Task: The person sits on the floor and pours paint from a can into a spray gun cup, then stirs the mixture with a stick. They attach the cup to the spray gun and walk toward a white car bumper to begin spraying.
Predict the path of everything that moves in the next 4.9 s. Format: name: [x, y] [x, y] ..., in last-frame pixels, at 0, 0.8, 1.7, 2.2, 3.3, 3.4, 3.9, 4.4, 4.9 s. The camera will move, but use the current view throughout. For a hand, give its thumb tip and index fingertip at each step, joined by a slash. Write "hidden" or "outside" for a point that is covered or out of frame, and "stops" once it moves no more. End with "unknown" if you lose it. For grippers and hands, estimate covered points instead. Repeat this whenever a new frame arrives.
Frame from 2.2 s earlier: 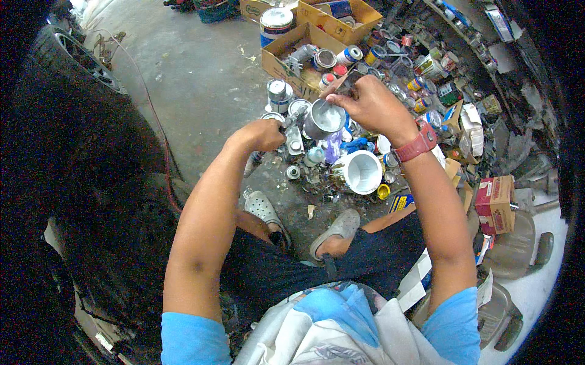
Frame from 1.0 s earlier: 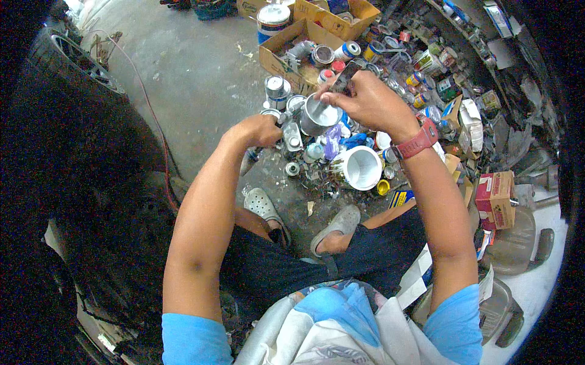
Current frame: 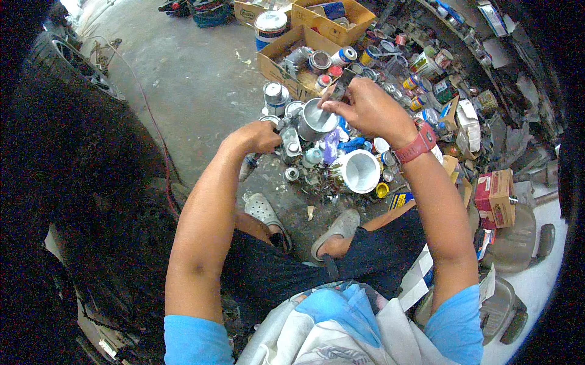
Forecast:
flat metal stirring stick: [335, 94] [342, 96] [329, 90] [329, 88] [346, 96] [342, 94] [332, 91] [331, 89] [333, 86]
right hand: [324, 104]/[339, 104] [326, 101]/[335, 100] [319, 101]/[322, 94] [326, 97]/[334, 89] [335, 100]/[345, 99] [330, 101]/[341, 99] [324, 101]/[341, 99] [320, 97]/[328, 90] [323, 96]/[332, 90]

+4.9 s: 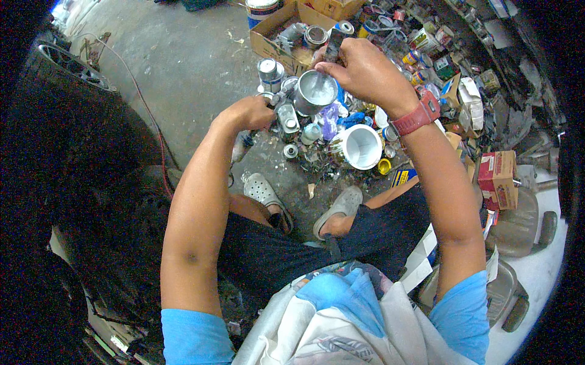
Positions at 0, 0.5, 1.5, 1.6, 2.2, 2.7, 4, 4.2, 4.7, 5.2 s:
flat metal stirring stick: [329, 57] [332, 58] [334, 68] [335, 67] [327, 62] [334, 65] [326, 59] [324, 61] [324, 61] [324, 56]
right hand: [319, 68]/[328, 61] [320, 66]/[320, 61] [322, 76]/[336, 69] [321, 76]/[336, 68] [314, 72]/[315, 66] [319, 75]/[334, 71] [316, 70]/[322, 65] [312, 72]/[318, 68] [311, 75]/[323, 70] [312, 69]/[318, 63]

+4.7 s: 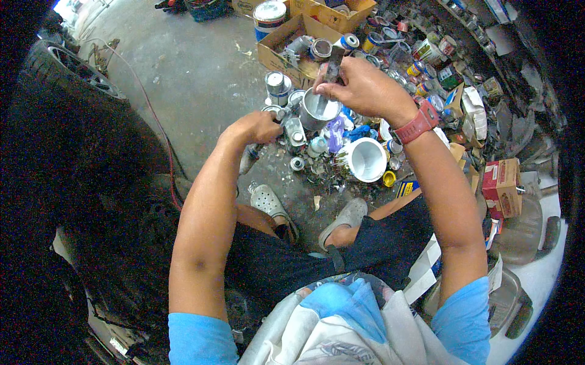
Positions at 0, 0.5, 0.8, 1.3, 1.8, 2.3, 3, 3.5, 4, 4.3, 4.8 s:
flat metal stirring stick: [330, 78] [330, 72] [329, 72] [326, 75] [326, 79] [346, 84] [333, 75] [328, 73] [349, 79] [340, 89] [337, 75]
right hand: [317, 91]/[329, 86] [318, 85]/[324, 79] [315, 87]/[318, 81] [315, 88]/[320, 81] [315, 91]/[320, 83] [330, 88]/[335, 90] [322, 85]/[327, 81] [314, 87]/[320, 77] [333, 83]/[347, 89] [330, 90]/[346, 95] [324, 87]/[332, 80]

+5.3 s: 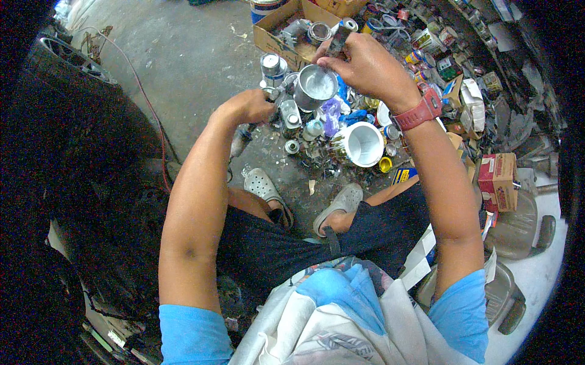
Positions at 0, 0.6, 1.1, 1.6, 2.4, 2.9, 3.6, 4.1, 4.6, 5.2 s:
spray gun with metal cup: [279, 93] [277, 92] [278, 93] [278, 93] [277, 92] [276, 92] [274, 92] [271, 94] [269, 94] [262, 95]
flat metal stirring stick: [333, 50] [344, 59] [333, 55] [325, 54] [335, 60] [334, 63] [330, 60] [336, 46] [332, 49] [403, 71]
right hand: [317, 66]/[319, 61] [328, 66]/[336, 67] [319, 66]/[329, 60] [315, 63]/[315, 58] [324, 68]/[339, 64] [324, 68]/[334, 65] [315, 69]/[321, 65] [322, 56]/[334, 53] [321, 67]/[334, 64] [413, 66]/[405, 66]

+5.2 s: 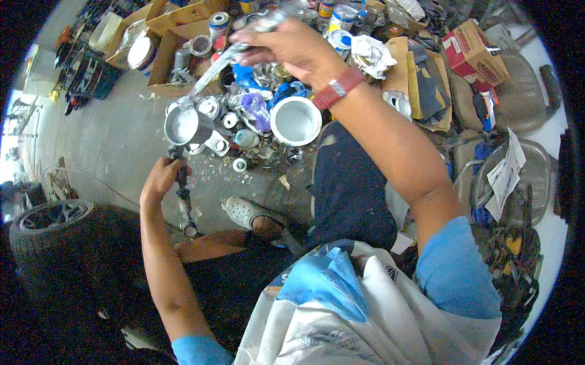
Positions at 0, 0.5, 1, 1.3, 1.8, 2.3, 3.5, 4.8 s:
spray gun with metal cup: [176, 153] [167, 162] [166, 154] [166, 153] [175, 138] [124, 122] hidden hidden
flat metal stirring stick: [233, 53] [316, 116] [312, 120] [311, 119] [300, 118] [300, 118] hidden hidden
round spray cup lid: [396, 104] [396, 104] [396, 104] [396, 104] [400, 111] [360, 59] hidden hidden
left hand: [181, 160]/[184, 169] [175, 164]/[176, 170] [173, 158]/[175, 164] [173, 156]/[176, 163] [179, 146]/[179, 155] [126, 125]/[129, 132] unknown
right hand: [241, 36]/[238, 42] [319, 116]/[316, 118] [310, 127]/[309, 134] [321, 125]/[318, 142] [403, 126]/[404, 99] [359, 73]/[359, 44] unknown

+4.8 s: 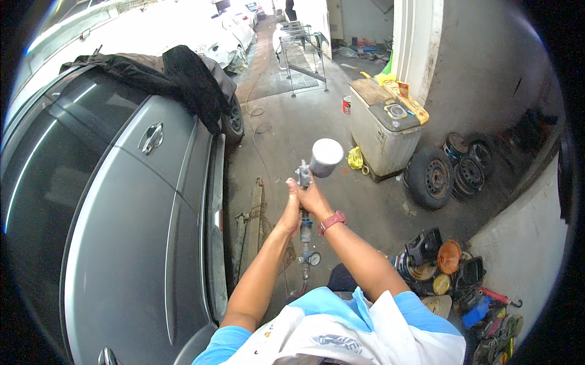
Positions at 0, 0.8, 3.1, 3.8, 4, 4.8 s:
spray gun with metal cup: [304, 178] [306, 83] [250, 43] [252, 35] [252, 33] [259, 33]
round spray cup lid: [327, 151] [318, 69] [255, 41] [259, 31] [258, 28] [266, 27]
left hand: [286, 183]/[304, 183] [294, 53]/[301, 48] [243, 14]/[244, 13] [246, 40]/[248, 42] [248, 40]/[250, 41] [258, 35]/[258, 37]
right hand: [292, 184]/[306, 171] [300, 84]/[308, 79] [248, 41]/[252, 43] [251, 32]/[253, 36] [251, 30]/[253, 34] [262, 26]/[264, 29]

